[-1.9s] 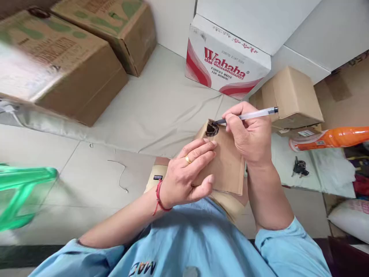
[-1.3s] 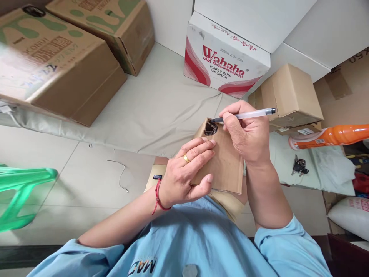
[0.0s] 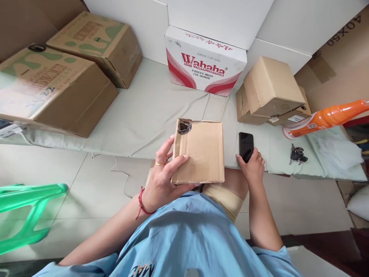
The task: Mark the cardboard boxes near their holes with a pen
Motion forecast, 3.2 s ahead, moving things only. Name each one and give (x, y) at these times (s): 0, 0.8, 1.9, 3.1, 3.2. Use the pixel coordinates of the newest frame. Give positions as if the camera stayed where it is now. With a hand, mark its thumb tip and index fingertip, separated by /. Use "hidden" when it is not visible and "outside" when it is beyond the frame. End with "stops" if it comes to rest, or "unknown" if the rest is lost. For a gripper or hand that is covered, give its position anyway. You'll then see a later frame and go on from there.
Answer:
small plain cardboard box: (199, 152) (206, 150) (202, 147) (172, 142) (168, 147)
black smartphone: (246, 146) (249, 150) (235, 148) (240, 153) (240, 153)
left hand: (197, 181)/(189, 158) (207, 177)/(197, 158) (208, 172)/(200, 154) (149, 170)/(140, 162) (149, 172)/(139, 164)
right hand: (239, 155)/(255, 148) (243, 156)/(252, 153) (216, 168)/(253, 142) (196, 145)/(195, 133) (193, 147)/(196, 131)

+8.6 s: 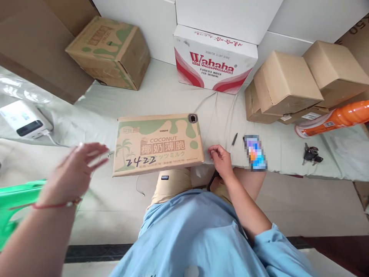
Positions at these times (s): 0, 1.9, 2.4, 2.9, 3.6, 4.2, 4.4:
green-printed coconut box marked 2422: (159, 144) (202, 143) (185, 143) (172, 149) (201, 147) (202, 149) (205, 151)
left hand: (92, 147)/(111, 153) (164, 166)/(164, 157) (136, 149)/(148, 148) (129, 164)/(139, 153) (170, 183)/(164, 150) (143, 186)/(155, 148) (156, 198)/(162, 158)
right hand: (212, 151)/(207, 151) (232, 159)/(237, 148) (228, 167)/(231, 151) (228, 176)/(225, 151) (237, 157)/(230, 148) (241, 158)/(232, 150) (245, 158)/(234, 151)

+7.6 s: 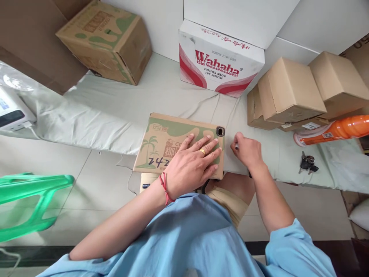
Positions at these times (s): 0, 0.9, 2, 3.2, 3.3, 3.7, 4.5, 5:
pen with black tip: (235, 145) (240, 139) (240, 142) (238, 136) (238, 136) (239, 138) (239, 141) (238, 143)
right hand: (235, 144)/(235, 143) (226, 131)/(224, 133) (225, 135)/(224, 136) (227, 128)/(225, 130) (227, 127)/(226, 130) (230, 129)/(228, 131) (232, 133)/(230, 133) (232, 135)/(231, 136)

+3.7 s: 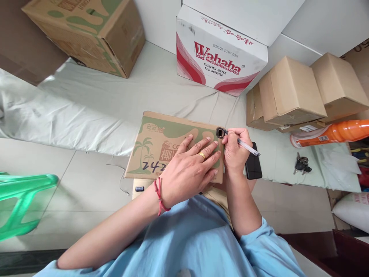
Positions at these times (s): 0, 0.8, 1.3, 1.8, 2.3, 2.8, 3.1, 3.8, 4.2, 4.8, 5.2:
pen with black tip: (242, 143) (242, 148) (242, 151) (243, 155) (244, 157) (243, 159) (243, 158) (232, 161) (228, 149) stops
black smartphone: (253, 162) (253, 162) (253, 162) (253, 162) (253, 162) (253, 162) (253, 162) (253, 162) (251, 158) (251, 158) (244, 161)
right hand: (231, 131)/(229, 133) (232, 135)/(231, 136) (233, 137)/(231, 138) (233, 140)/(232, 142) (232, 141)/(231, 143) (229, 142)/(229, 144) (226, 140)/(225, 142) (233, 155)/(228, 146) (243, 165)/(259, 157) (241, 166)/(258, 159) (236, 168)/(248, 160)

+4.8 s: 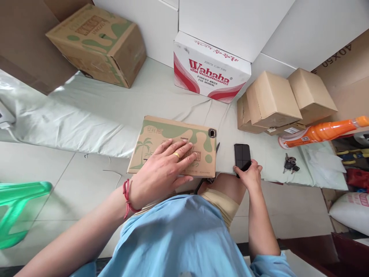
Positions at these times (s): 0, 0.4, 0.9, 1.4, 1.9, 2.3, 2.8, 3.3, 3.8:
black smartphone: (242, 158) (235, 160) (217, 159) (219, 159) (238, 162) (242, 163) (232, 159) stops
green-printed coconut box marked 2422: (174, 148) (175, 147) (173, 147) (174, 147) (176, 148) (175, 147) (175, 148) (176, 148) (166, 161)
left hand: (192, 174)/(198, 157) (197, 175)/(203, 155) (197, 174)/(202, 155) (198, 175)/(202, 156) (198, 176)/(202, 155) (199, 176)/(199, 160) (109, 141)/(122, 146) (137, 153)/(148, 145) (129, 172)/(137, 152)
right hand: (235, 167)/(250, 160) (229, 167)/(240, 161) (202, 169)/(227, 156) (204, 168)/(232, 155) (220, 172)/(248, 162) (233, 172)/(248, 165) (221, 167)/(230, 159) (221, 163)/(216, 157) (209, 172)/(199, 157)

